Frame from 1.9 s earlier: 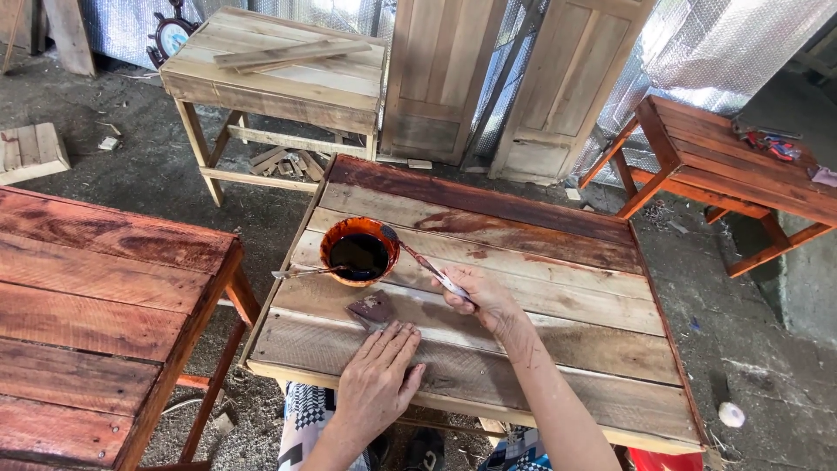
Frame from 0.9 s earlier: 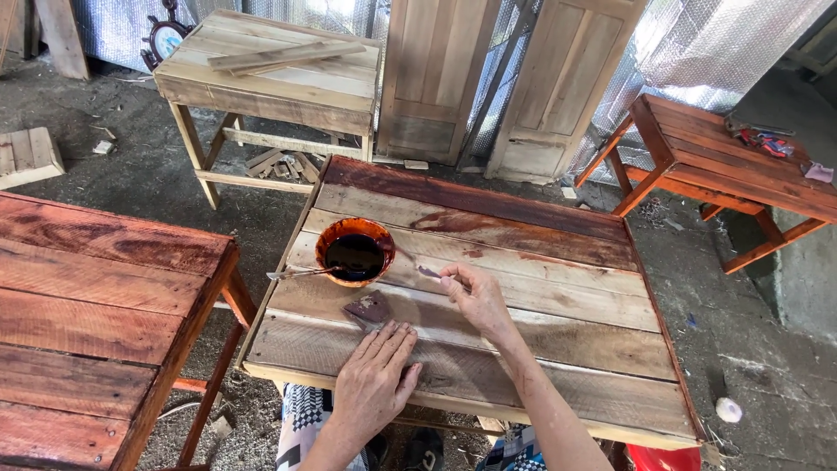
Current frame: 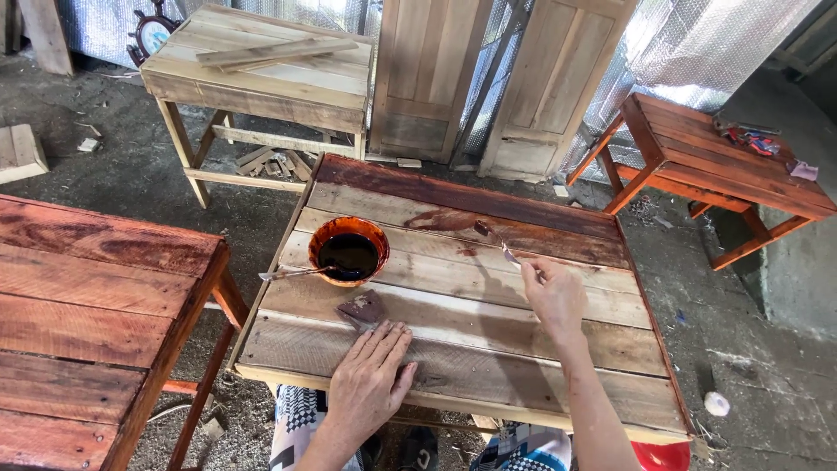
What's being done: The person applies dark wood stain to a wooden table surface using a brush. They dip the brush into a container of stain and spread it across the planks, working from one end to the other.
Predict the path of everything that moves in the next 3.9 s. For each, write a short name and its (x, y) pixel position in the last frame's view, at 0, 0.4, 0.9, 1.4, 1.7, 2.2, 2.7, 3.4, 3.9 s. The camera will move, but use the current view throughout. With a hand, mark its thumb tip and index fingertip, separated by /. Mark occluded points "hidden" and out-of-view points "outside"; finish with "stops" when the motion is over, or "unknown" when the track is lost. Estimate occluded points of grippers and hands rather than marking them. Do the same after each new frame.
stain-covered toothbrush: (507, 253) (518, 248) (542, 266) (517, 240) (474, 228) (422, 222) (424, 250) (419, 244) (447, 249)
right hand: (528, 265)/(522, 273) (539, 266)/(530, 269) (565, 278)/(557, 284) (536, 258)/(530, 265) (491, 244)/(484, 248) (426, 237)/(414, 226) (427, 258)/(429, 281) (438, 266)/(442, 274) (447, 254)/(457, 279)

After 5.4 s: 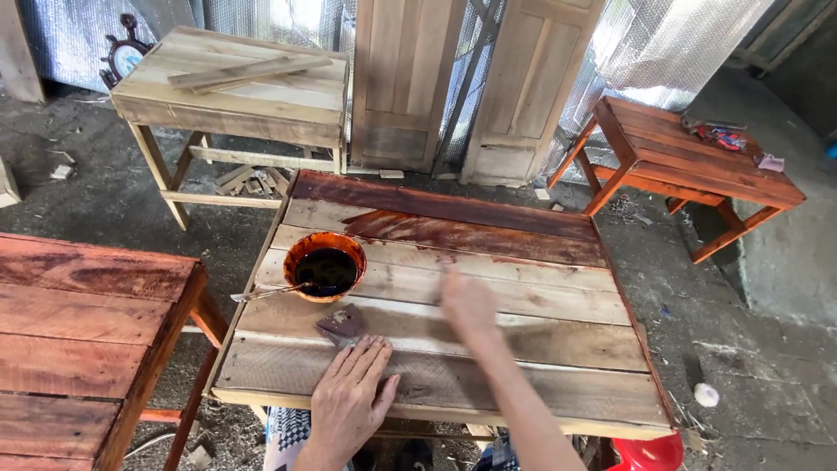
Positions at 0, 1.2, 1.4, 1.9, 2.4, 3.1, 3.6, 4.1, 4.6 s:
stain-covered toothbrush: (446, 264) (480, 283) (537, 279) (590, 292) (529, 279) (533, 266) (540, 263) (572, 265) (580, 290)
right hand: (443, 272)/(437, 295) (485, 286)/(492, 306) (539, 291)/(542, 310) (598, 303)/(601, 314) (527, 291)/(525, 285) (541, 273)/(546, 286) (549, 281)/(553, 290) (580, 287)/(582, 292) (583, 297)/(588, 312)

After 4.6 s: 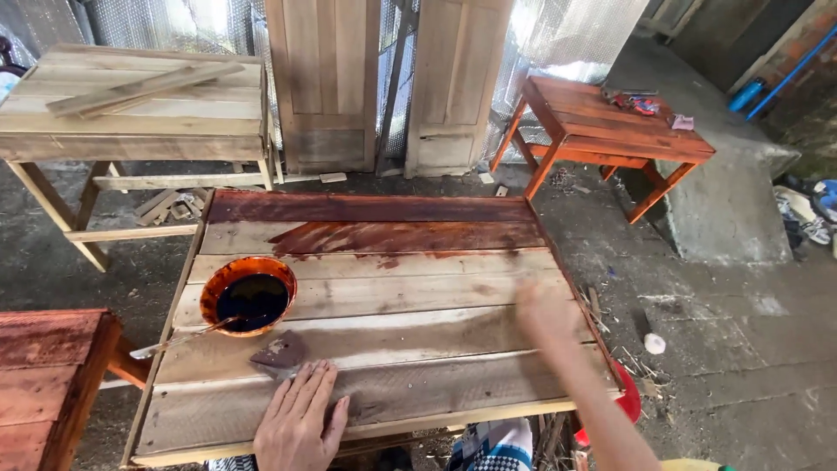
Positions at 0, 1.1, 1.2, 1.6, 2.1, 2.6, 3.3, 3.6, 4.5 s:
stain-covered toothbrush: (522, 275) (549, 253) (523, 266) (435, 247) (423, 237) (390, 235) (374, 266) (430, 278) (526, 287)
right hand: (525, 281)/(533, 294) (553, 263)/(563, 280) (532, 281)/(533, 288) (439, 256)/(448, 271) (436, 257)/(437, 261) (405, 250)/(404, 252) (379, 287)/(374, 275) (442, 294)/(434, 281) (530, 292)/(543, 324)

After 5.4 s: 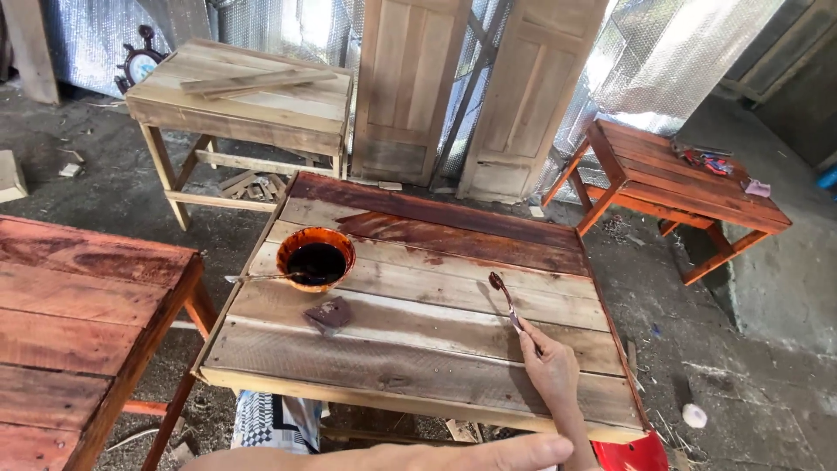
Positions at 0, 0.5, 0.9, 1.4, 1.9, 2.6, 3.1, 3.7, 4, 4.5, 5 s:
orange stain bowl with spoon: (315, 259) (315, 259) (315, 259) (315, 259) (314, 264) (271, 275) (69, 322) (63, 337) stops

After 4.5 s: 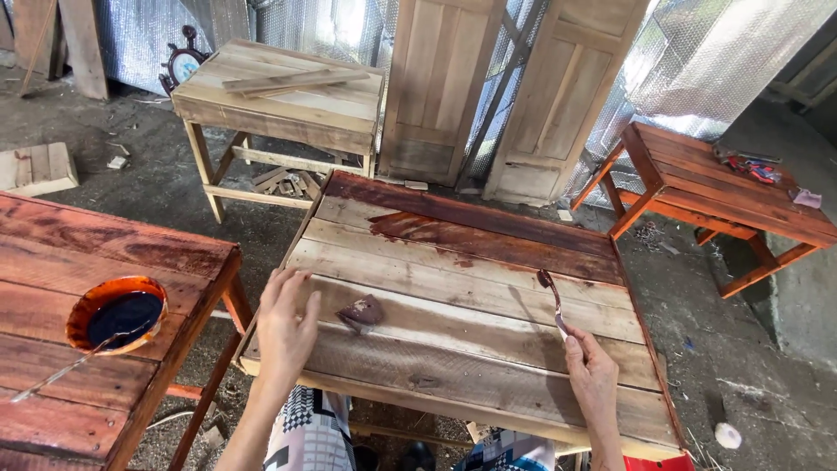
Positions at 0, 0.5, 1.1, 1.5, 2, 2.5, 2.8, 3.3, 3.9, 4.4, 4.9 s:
stain-covered toothbrush: (558, 310) (550, 314) (557, 313) (469, 260) (381, 226) (389, 219) (390, 222) (389, 226) (384, 242) (394, 227) (365, 220)
small brown rag: (361, 311) (369, 311) (365, 310) (369, 331) stops
left hand: (317, 299)/(309, 274) (369, 326)/(378, 300) (373, 316)/(370, 294) (386, 337)/(379, 316) stops
right hand: (568, 339)/(561, 329) (565, 341)/(559, 336) (575, 339)/(563, 350) (490, 279)/(483, 265) (400, 238)/(388, 218) (406, 236)/(397, 221) (406, 239)/(396, 226) (405, 237)/(400, 236) (399, 253)/(393, 238) (393, 243)/(395, 245) (371, 233)/(374, 246)

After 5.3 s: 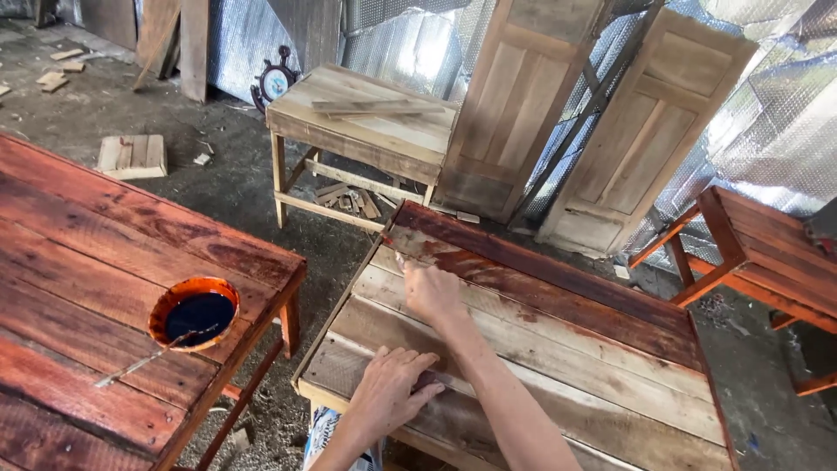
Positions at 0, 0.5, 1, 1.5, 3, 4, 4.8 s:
stain-covered toothbrush: (399, 258) (400, 253) (405, 271) (408, 259) (449, 279) (477, 296) (587, 321)
right hand: (422, 277)/(416, 275) (418, 269)/(413, 266) (421, 281)/(422, 282) (426, 273)/(426, 275) (459, 302)/(462, 288) (490, 319)/(491, 303) (588, 333)/(584, 357)

